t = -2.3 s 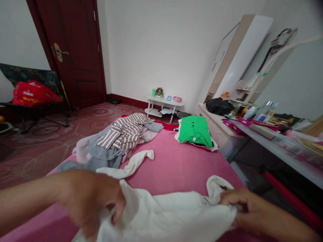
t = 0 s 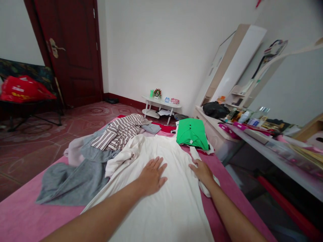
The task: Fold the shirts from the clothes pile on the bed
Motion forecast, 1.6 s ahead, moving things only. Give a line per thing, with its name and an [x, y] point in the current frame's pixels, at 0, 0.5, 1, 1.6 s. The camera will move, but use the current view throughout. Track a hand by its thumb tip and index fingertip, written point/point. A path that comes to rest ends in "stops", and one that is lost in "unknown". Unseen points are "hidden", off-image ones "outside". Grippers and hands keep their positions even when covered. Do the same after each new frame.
white long-sleeved shirt: [164, 194] [165, 187] [160, 189] [149, 188]
left hand: [167, 178]/[167, 164] [167, 178]/[168, 165] [167, 180]/[167, 164] [109, 170]/[114, 157]
right hand: [191, 164]/[193, 163] [182, 156]/[180, 148] [164, 155]/[164, 148] [164, 158]/[165, 151]

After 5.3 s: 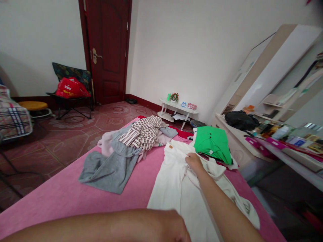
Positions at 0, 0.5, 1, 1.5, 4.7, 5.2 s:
white long-sleeved shirt: [184, 194] [182, 187] [181, 186] [183, 188] [194, 189] [190, 189]
left hand: outside [172, 176]/[177, 165] [173, 181]/[176, 168] [176, 182]/[177, 169] [181, 152]/[174, 149] [175, 147]/[173, 144]
right hand: [187, 158]/[186, 158] [173, 145]/[173, 145] [170, 143]/[172, 142] [168, 144]/[169, 143] [173, 239]/[167, 231] unknown

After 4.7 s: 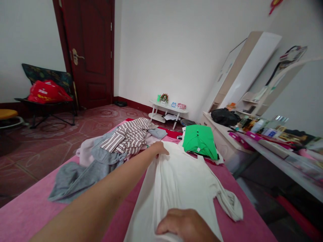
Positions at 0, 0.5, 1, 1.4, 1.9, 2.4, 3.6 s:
white long-sleeved shirt: [181, 190] [179, 190] [179, 192] [180, 188] [181, 187] [172, 190] [171, 182]
left hand: [169, 153]/[163, 150] [164, 148]/[162, 145] [162, 147]/[161, 144] [160, 148]/[162, 142] [158, 157]/[164, 148] [159, 153]/[156, 144] [160, 155]/[164, 149]

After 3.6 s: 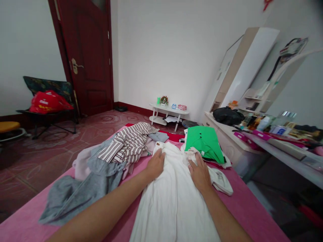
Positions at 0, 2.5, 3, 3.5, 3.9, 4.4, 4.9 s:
white long-sleeved shirt: [175, 192] hidden [180, 195] [180, 195] [180, 195] [176, 199] [176, 199]
left hand: [162, 161]/[166, 154] [181, 216]/[183, 194] [180, 217]/[183, 194] [181, 217]/[183, 193] [159, 176]/[159, 163] [162, 160]/[164, 155] [160, 160]/[162, 155]

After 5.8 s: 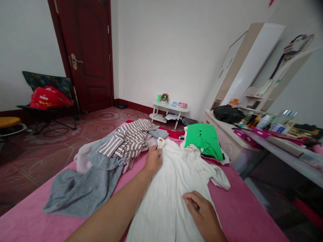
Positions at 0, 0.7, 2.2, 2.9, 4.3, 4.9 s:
white long-sleeved shirt: [175, 187] [174, 188] [179, 196] [175, 190] stops
left hand: [160, 155]/[163, 150] [160, 155]/[163, 150] [166, 167]/[168, 158] stops
right hand: [186, 198]/[183, 202] [186, 198]/[182, 201] [212, 163]/[212, 163] [189, 157]/[187, 155] [189, 148]/[189, 147] [182, 153]/[179, 150]

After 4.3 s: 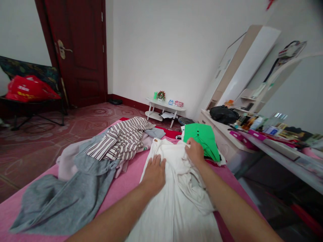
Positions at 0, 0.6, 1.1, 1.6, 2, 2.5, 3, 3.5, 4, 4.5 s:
white long-sleeved shirt: [174, 191] [173, 193] [173, 205] [173, 210] [173, 219] [174, 225] outside [165, 228] [161, 208] [167, 195]
left hand: [162, 170]/[165, 159] [162, 169]/[165, 159] [163, 169]/[165, 160] [166, 169]/[172, 162] [175, 183]/[186, 179] [180, 167]/[177, 165] [188, 115]/[186, 115] [154, 122]/[155, 120] [166, 180]/[168, 177] [172, 187]/[174, 186]
right hand: [187, 149]/[186, 148] [179, 154]/[176, 150] [210, 176]/[208, 176] [248, 168]/[250, 169] [220, 237]/[215, 210] outside outside outside [196, 176]/[195, 168] [182, 148]/[180, 146]

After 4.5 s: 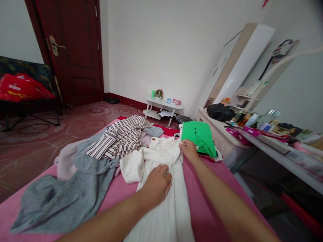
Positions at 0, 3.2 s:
left hand: [171, 183]/[173, 182] [191, 219]/[195, 221]
right hand: [180, 145]/[179, 144] [182, 152]/[179, 150]

